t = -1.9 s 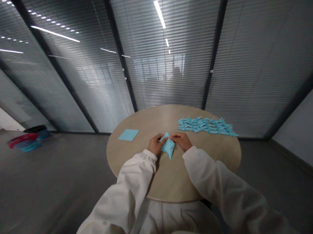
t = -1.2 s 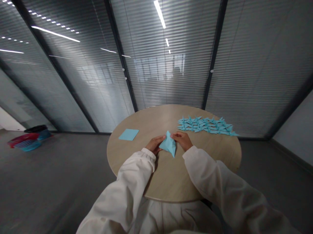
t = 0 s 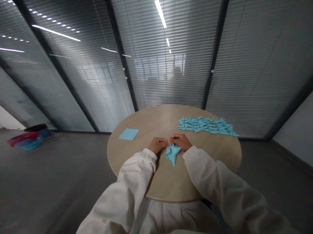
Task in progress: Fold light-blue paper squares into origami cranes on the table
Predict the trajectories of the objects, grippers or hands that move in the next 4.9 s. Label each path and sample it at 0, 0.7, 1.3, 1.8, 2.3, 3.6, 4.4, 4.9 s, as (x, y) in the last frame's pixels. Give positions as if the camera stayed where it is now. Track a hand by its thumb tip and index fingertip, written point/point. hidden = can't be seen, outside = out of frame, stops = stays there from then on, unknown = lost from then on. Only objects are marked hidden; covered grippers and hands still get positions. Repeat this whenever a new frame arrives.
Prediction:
light-blue partly folded origami paper: (173, 153) (171, 143) (167, 147) (167, 146) (166, 143) (169, 151) (162, 137) (166, 133)
left hand: (173, 145)/(169, 145) (171, 144)/(170, 137) (167, 139)/(166, 141) (167, 139)/(169, 135) unknown
right hand: (168, 140)/(170, 142) (175, 132)/(176, 133) (168, 140)/(169, 139) (168, 141)/(169, 139) (170, 138)/(171, 139) (168, 143)/(170, 144) (168, 140)/(169, 133) (171, 135)/(173, 132)

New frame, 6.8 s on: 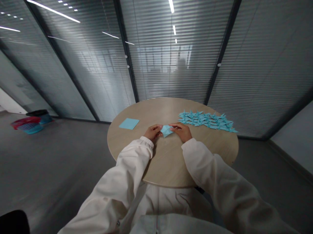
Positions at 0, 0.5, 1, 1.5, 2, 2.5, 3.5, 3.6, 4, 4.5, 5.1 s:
light-blue partly folded origami paper: (166, 131) (168, 124) (167, 126) (167, 128) (168, 128) stops
left hand: (163, 126)/(163, 127) (165, 128)/(165, 121) (165, 127)/(165, 124) (166, 126)/(165, 126) (167, 127)/(166, 125) (167, 129)/(167, 125) (170, 132)/(168, 130) (169, 132)/(168, 130) (166, 127)/(166, 126) (167, 127)/(168, 126) (168, 127)/(169, 125)
right hand: (170, 129)/(169, 126) (174, 125)/(174, 122) (171, 126)/(171, 123) (171, 127)/(171, 125) (169, 126)/(171, 125) (167, 129)/(170, 128) (171, 128)/(174, 120) (170, 128)/(171, 122) (171, 126)/(172, 125) stops

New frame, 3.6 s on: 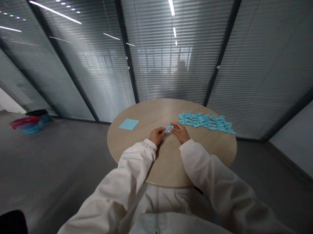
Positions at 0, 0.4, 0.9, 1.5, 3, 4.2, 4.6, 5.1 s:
right hand: (170, 129)/(171, 124) (170, 128)/(172, 126) (171, 128)/(170, 127) (171, 128)/(171, 127) (168, 130)/(170, 128) (168, 132)/(169, 131) stops

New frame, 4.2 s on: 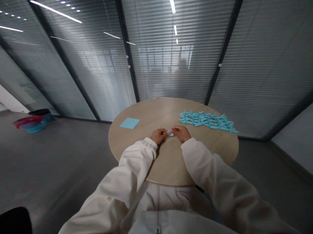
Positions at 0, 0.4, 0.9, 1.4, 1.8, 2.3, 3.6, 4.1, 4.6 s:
light-blue partly folded origami paper: (171, 133) (169, 129) (169, 129) (170, 130) (172, 133) (170, 129) (166, 130) (165, 129) (166, 132)
left hand: (171, 133)/(168, 136) (170, 130)/(168, 134) (170, 130)/(168, 135) (171, 131)/(169, 136) (173, 133)/(171, 136) (171, 130)/(171, 134) (167, 127)/(165, 129) stops

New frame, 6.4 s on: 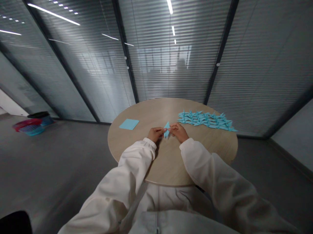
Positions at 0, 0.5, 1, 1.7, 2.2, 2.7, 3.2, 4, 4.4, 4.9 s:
left hand: (168, 130)/(166, 132) (168, 131)/(166, 132) (167, 129)/(166, 132) (165, 126)/(166, 130) (167, 131)/(164, 123) (167, 132)/(163, 122) (166, 132)/(163, 122) (164, 126)/(162, 123) (166, 129)/(163, 124) (168, 131)/(165, 131)
right hand: (168, 129)/(170, 128) (167, 130)/(169, 132) (167, 130)/(169, 131) (169, 128)/(169, 128) (170, 130)/(167, 125) (171, 131)/(167, 120) (171, 131)/(167, 122) (172, 133)/(166, 124) (169, 129)/(169, 129) (168, 131)/(168, 132)

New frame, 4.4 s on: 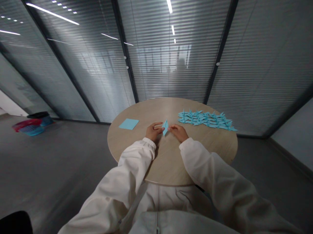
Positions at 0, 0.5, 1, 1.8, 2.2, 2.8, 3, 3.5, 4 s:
left hand: (165, 129)/(163, 124) (168, 131)/(165, 130) (168, 130)/(166, 125) (165, 126)/(163, 129) (161, 123)/(161, 127) (160, 122)/(161, 126) (163, 124)/(163, 125) (168, 131)/(166, 130) (168, 132)/(167, 131)
right hand: (169, 128)/(169, 128) (168, 131)/(168, 132) (165, 134)/(165, 136) (165, 132)/(167, 136) (169, 128)/(169, 131) (171, 127)/(170, 129) (170, 127)/(170, 131) (169, 129)/(165, 126) (168, 129)/(165, 128)

